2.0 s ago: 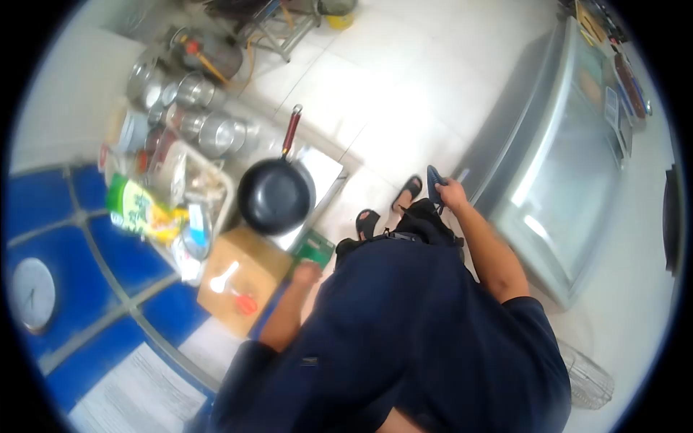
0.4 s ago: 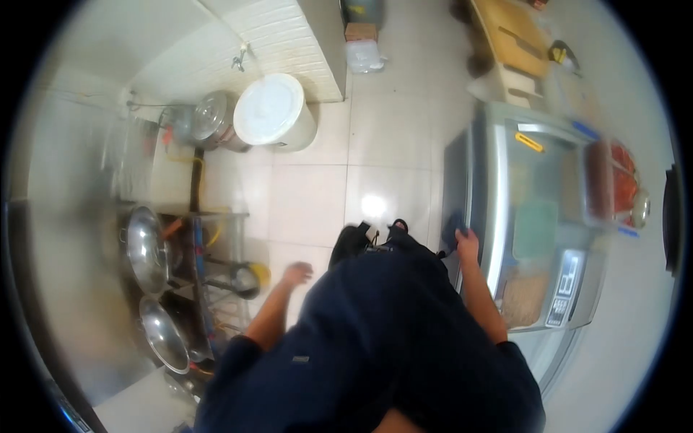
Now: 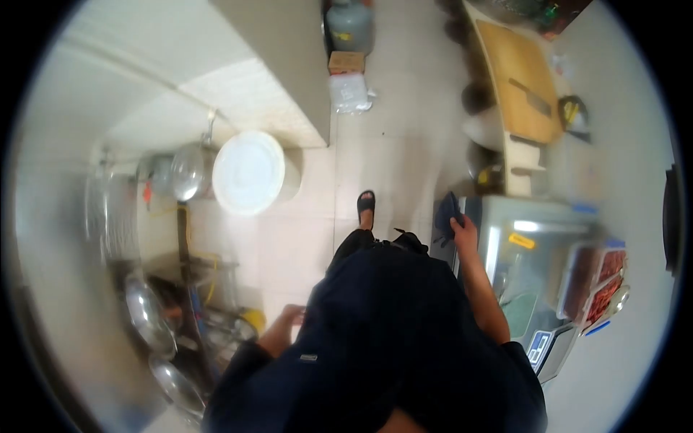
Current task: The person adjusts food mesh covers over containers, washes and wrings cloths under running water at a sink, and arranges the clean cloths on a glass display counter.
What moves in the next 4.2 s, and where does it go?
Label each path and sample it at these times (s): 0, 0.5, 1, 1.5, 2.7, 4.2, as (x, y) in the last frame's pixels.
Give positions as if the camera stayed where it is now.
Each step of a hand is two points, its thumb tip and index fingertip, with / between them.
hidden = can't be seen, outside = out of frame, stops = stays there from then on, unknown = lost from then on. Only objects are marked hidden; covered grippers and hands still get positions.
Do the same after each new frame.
blue striped cloth: (446, 214) (469, 89) outside outside outside outside
left hand: (304, 299)/(305, 304) (333, 72)/(336, 74) (356, 52)/(354, 56) outside outside outside
right hand: (449, 218)/(454, 214) (474, 89)/(472, 92) outside outside outside outside

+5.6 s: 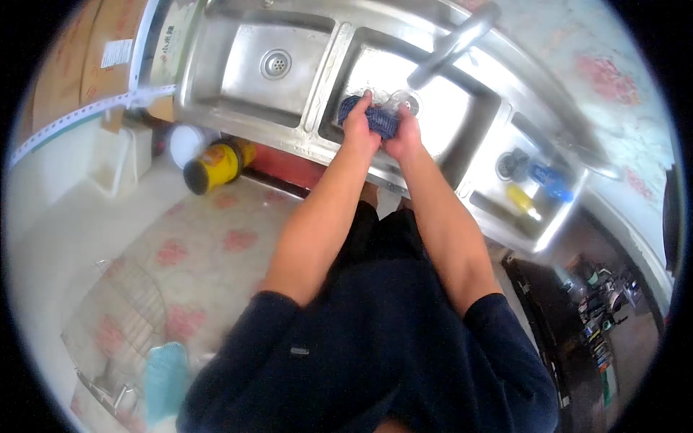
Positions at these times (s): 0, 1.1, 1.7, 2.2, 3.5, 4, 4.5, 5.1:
blue striped cloth: (374, 117) (386, 108) (385, 120) (381, 127) (384, 109) (381, 114) (373, 112) (378, 118)
left hand: (366, 93)/(374, 94) (357, 87)/(385, 85) (366, 90)/(380, 95) (375, 98)/(388, 101) (371, 80)/(389, 84) (370, 91)/(383, 92) (358, 105)/(350, 97) (366, 80)/(392, 89)
right hand: (401, 102)/(383, 98) (396, 130)/(402, 118) (386, 131)/(398, 113) (383, 104)/(390, 108) (376, 125)/(383, 114) (384, 96)/(389, 103) (396, 106)/(388, 106) (372, 132)/(378, 121)

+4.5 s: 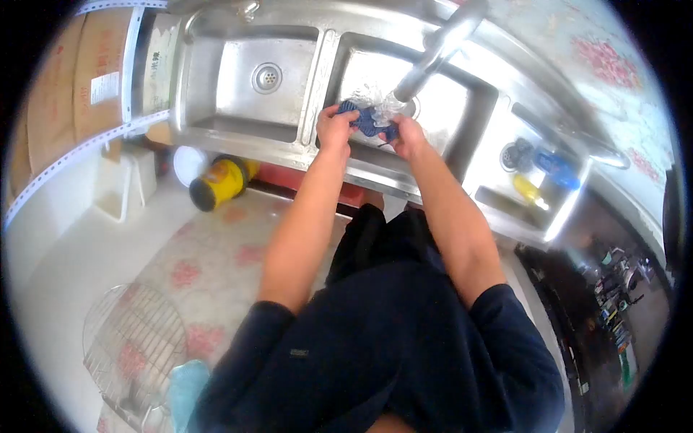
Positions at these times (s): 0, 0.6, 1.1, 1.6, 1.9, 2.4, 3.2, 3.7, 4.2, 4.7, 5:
blue striped cloth: (368, 119) (373, 127) (379, 132) (363, 114) (374, 116) (364, 106) (382, 118) (377, 127) (368, 115) (363, 121) (374, 123)
left hand: (352, 114)/(344, 106) (357, 88)/(384, 94) (377, 101)/(392, 106) (366, 107)/(367, 104) (372, 99)/(379, 103) (369, 98)/(372, 95) (364, 84)/(392, 97) (369, 100)/(386, 104) (360, 98)/(364, 96) (353, 102)/(364, 102) (361, 107)/(369, 106)
right hand: (391, 109)/(383, 111) (368, 143)/(373, 131) (380, 105)/(386, 104) (374, 115)/(370, 111) (384, 113)/(381, 105) (375, 108)/(370, 104) (372, 139)/(376, 130) (374, 100)/(381, 109) (376, 119)/(375, 114) (371, 109)/(366, 110) (390, 106)/(379, 105)

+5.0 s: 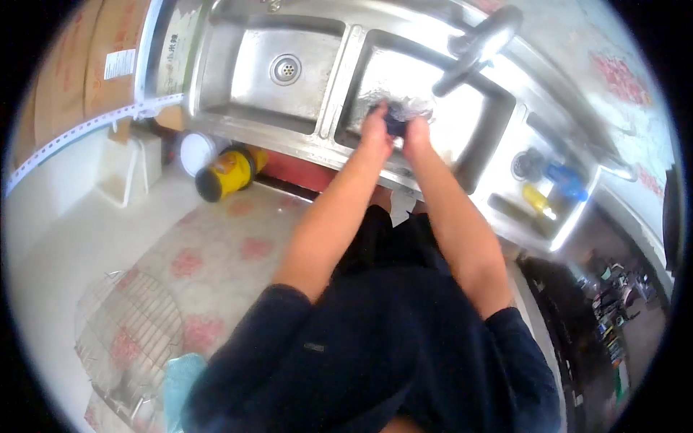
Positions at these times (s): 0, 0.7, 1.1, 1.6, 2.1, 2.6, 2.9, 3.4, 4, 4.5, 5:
blue striped cloth: (394, 121) (380, 118) (412, 123) (482, 124) (477, 125) (399, 121) (385, 125) (388, 121) (404, 117) (447, 122) (493, 118)
left hand: (383, 105)/(390, 104) (367, 101)/(377, 100) (395, 108)/(400, 105) (475, 82)/(482, 109) (477, 100)/(489, 113) (378, 110)/(386, 106) (372, 111)/(377, 110) (375, 111)/(377, 107) (385, 108)/(389, 104) (426, 97)/(449, 110) (495, 95)/(502, 116)
right hand: (411, 106)/(400, 104) (391, 106)/(385, 108) (427, 117)/(425, 111) (471, 139)/(476, 137) (484, 107)/(485, 108) (419, 102)/(410, 104) (398, 110)/(394, 110) (402, 109)/(400, 105) (416, 109)/(415, 106) (461, 127)/(462, 115) (477, 127)/(483, 129)

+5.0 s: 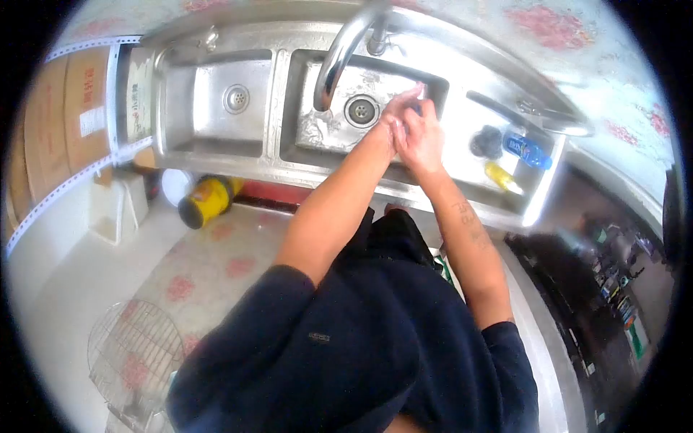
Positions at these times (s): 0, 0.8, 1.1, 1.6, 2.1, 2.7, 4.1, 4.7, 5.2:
blue striped cloth: (413, 108) (370, 128) (320, 133) (334, 124) (332, 130) (330, 114) (379, 115) (390, 110) (398, 115)
left hand: (414, 85)/(423, 104) (342, 117)/(344, 115) (296, 133)/(298, 129) (329, 129)/(335, 132) (328, 130)/(344, 131) (328, 104)/(350, 106) (380, 114)/(389, 117) (404, 118)/(397, 114) (388, 124)/(388, 119)
right hand: (395, 121)/(402, 122) (389, 110)/(395, 111) (339, 109)/(342, 107) (336, 94)/(343, 85) (331, 102)/(334, 82) (338, 155)/(326, 141) (421, 89)/(408, 88) (380, 95)/(378, 84) (409, 84)/(400, 90)

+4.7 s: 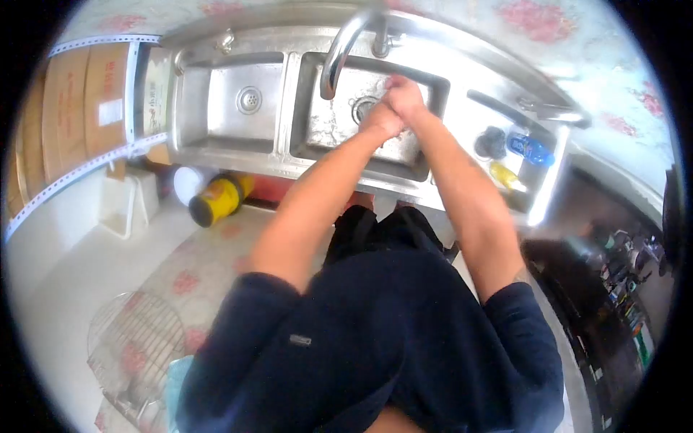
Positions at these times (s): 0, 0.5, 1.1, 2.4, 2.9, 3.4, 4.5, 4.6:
blue striped cloth: (394, 107) (401, 112) (404, 124) (396, 128) (489, 167) (542, 228) (521, 364) (512, 378)
left hand: (407, 115)/(400, 112) (391, 120)/(391, 115) (408, 112)/(425, 120) (400, 136)/(392, 125) (483, 158)/(491, 150) (549, 209)/(541, 191) (496, 386)/(502, 385) (488, 397)/(491, 395)
right hand: (384, 93)/(382, 83) (412, 83)/(403, 89) (400, 89)/(380, 63) (419, 119)/(404, 118) (519, 162)/(511, 142) (557, 245)/(550, 227) (518, 359)/(519, 352) (519, 371)/(516, 368)

